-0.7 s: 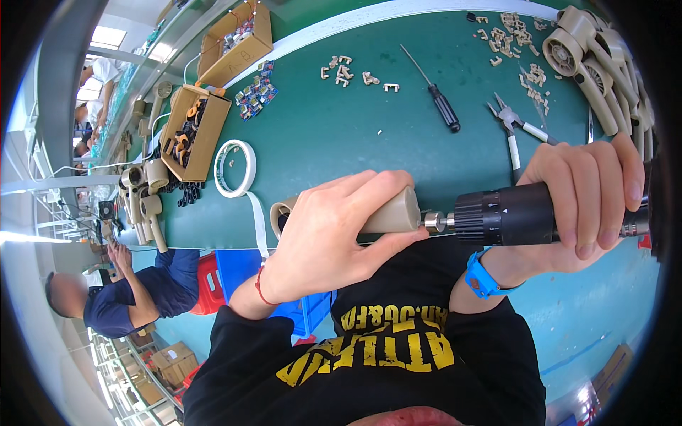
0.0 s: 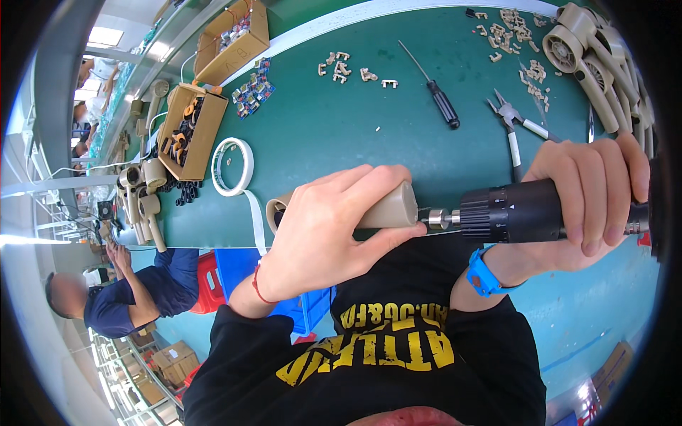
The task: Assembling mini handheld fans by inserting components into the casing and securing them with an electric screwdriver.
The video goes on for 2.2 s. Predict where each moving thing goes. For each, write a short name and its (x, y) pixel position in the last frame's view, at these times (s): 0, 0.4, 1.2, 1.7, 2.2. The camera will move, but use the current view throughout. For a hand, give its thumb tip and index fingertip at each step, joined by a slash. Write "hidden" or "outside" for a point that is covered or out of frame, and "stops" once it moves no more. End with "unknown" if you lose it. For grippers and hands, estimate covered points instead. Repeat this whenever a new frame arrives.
beige handheld fan casing: (355, 210) (354, 206) (350, 206) (351, 199) (344, 185)
black electric screwdriver: (541, 211) (539, 205) (539, 204) (550, 164) (551, 156)
left hand: (401, 230)/(398, 188) (403, 231)/(399, 188) (402, 228)/(396, 184) (414, 229)/(417, 139) (416, 198)/(399, 133)
right hand: (648, 184)/(636, 197) (646, 174)/(634, 187) (651, 180)/(634, 184) (642, 221)/(607, 129) (629, 203)/(583, 110)

